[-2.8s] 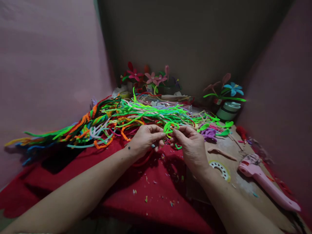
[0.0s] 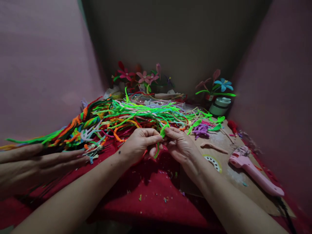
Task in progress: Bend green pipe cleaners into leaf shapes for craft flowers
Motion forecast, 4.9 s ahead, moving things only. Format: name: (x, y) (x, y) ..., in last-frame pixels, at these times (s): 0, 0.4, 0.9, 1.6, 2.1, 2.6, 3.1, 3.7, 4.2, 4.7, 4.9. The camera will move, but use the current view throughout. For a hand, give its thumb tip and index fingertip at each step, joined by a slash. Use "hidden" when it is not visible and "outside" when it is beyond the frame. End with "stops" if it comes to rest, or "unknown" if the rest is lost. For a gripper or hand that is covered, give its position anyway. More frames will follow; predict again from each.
green pipe cleaner leaf: (164, 132) (164, 130) (156, 147) (155, 141) (162, 132) stops
left hand: (163, 137)/(160, 144) (164, 137)/(159, 143) (159, 133)/(156, 137) (158, 131)/(155, 137) (160, 141)/(159, 142) (158, 139)/(159, 140) (159, 136)/(156, 139) (157, 138)/(158, 138) (159, 137)/(158, 136) stops
right hand: (164, 129)/(166, 131) (159, 133)/(160, 136) (151, 142)/(157, 148) (154, 142)/(154, 142) (160, 135)/(165, 132) (157, 138)/(156, 133) (158, 137)/(160, 137) (161, 136)/(162, 140) (161, 136)/(162, 140) (160, 136)/(160, 139) (160, 136)/(159, 140)

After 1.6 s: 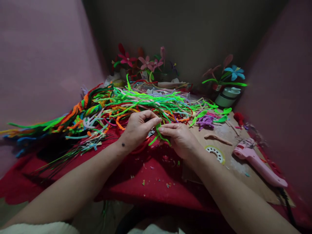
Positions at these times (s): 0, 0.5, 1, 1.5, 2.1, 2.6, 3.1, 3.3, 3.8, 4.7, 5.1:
green pipe cleaner leaf: (159, 130) (166, 121) (163, 120) (162, 118) (165, 120) (163, 119) (164, 119) (164, 120) (161, 121) (161, 129) (159, 130)
left hand: (162, 120)/(159, 125) (163, 130)/(162, 131) (162, 127)/(162, 129) (163, 125)/(160, 128) (160, 126)/(161, 127) (163, 126)/(162, 124) (163, 125)/(162, 122) (164, 126)/(163, 123) (162, 124)/(161, 125) (163, 124)/(165, 122) (163, 124)/(160, 128)
right hand: (158, 130)/(157, 131) (164, 123)/(169, 121) (161, 126)/(160, 122) (162, 125)/(164, 125) (165, 125)/(165, 129) (165, 125)/(166, 129) (163, 125)/(163, 127) (164, 125)/(163, 128) (159, 127)/(162, 131) (159, 133)/(161, 138) (155, 134)/(159, 140)

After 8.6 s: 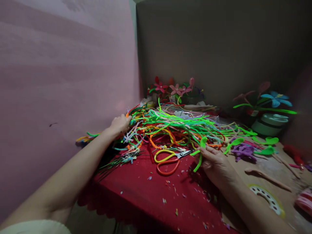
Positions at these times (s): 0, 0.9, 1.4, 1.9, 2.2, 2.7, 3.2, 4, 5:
green pipe cleaner leaf: (202, 147) (199, 148) (201, 148) (202, 148) (209, 144) (218, 143) (214, 145) (204, 148) (203, 155)
bundle of orange, dark green and multicolored pipe cleaners: (122, 124) (123, 113) (131, 115) (129, 119) stops
bunch of thin dark green floral wires: (119, 161) (119, 161) (119, 161) (123, 157) (125, 158) (157, 148) (176, 147) hidden hidden
left hand: (131, 126)/(131, 121) (128, 119)/(128, 112) (137, 118)/(138, 113) (127, 161)/(127, 160) (126, 160)/(127, 162) (156, 154)/(158, 155) (176, 147)/(181, 144) (195, 153)/(192, 158) (205, 150)/(199, 152)
right hand: (200, 149)/(199, 149) (197, 151)/(199, 152) (198, 150)/(199, 151) (199, 151)/(200, 151) (207, 146)/(208, 145) (215, 145)/(217, 144) (212, 146)/(212, 147) (201, 151)/(210, 162) (199, 158)/(205, 166)

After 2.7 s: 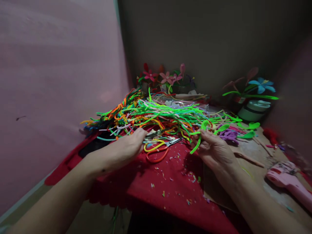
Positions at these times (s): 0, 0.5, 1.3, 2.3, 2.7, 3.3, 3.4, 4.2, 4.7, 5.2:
green pipe cleaner leaf: (203, 129) (199, 131) (190, 136) (188, 142) (198, 134) (199, 136) (200, 135) (198, 133) (197, 133) (194, 137)
bunch of thin dark green floral wires: (144, 138) (164, 136) hidden hidden (171, 133) stops
left hand: (143, 143)/(145, 145) (165, 136)/(170, 133) (181, 141)/(178, 145) (190, 137)/(185, 140) (194, 146)/(190, 148) (195, 154)/(189, 160) (195, 155)/(189, 159) (195, 148)/(191, 153) (194, 145)/(189, 148) (186, 140)/(182, 145)
right hand: (200, 132)/(203, 131) (197, 133)/(198, 134) (187, 138)/(195, 148) (185, 145)/(190, 152) (193, 136)/(194, 139) (194, 135)/(196, 141) (194, 135)/(197, 141) (194, 134)/(195, 139) (193, 136)/(194, 143) (190, 140)/(194, 148)

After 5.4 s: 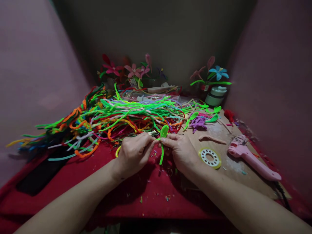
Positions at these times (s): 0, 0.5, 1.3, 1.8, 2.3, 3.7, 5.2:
green pipe cleaner leaf: (164, 134) (159, 138) (159, 140) (156, 144) (157, 149) (162, 140) (163, 136)
left hand: (156, 143)/(155, 146) (158, 139)/(156, 141) (159, 145)/(156, 143) (158, 139)/(158, 140) (158, 141)/(158, 144) (156, 148)/(156, 151) (161, 142)/(160, 145)
right hand: (160, 139)/(167, 146) (157, 144)/(162, 150) (157, 144)/(163, 152) (153, 150)/(161, 156) (155, 151)/(163, 157) (158, 144)/(167, 148) (163, 140)/(163, 141)

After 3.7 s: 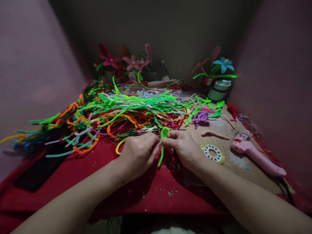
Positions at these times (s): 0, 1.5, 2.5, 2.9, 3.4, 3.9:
left hand: (158, 143)/(157, 147) (163, 138)/(162, 140) (162, 140)/(160, 144) (163, 140)/(161, 145) (162, 142)/(160, 146) (164, 141)/(163, 149)
right hand: (160, 139)/(170, 144) (165, 136)/(166, 136) (164, 133)/(163, 136) (165, 135)/(165, 141) (164, 138)/(163, 140) (166, 139)/(168, 141)

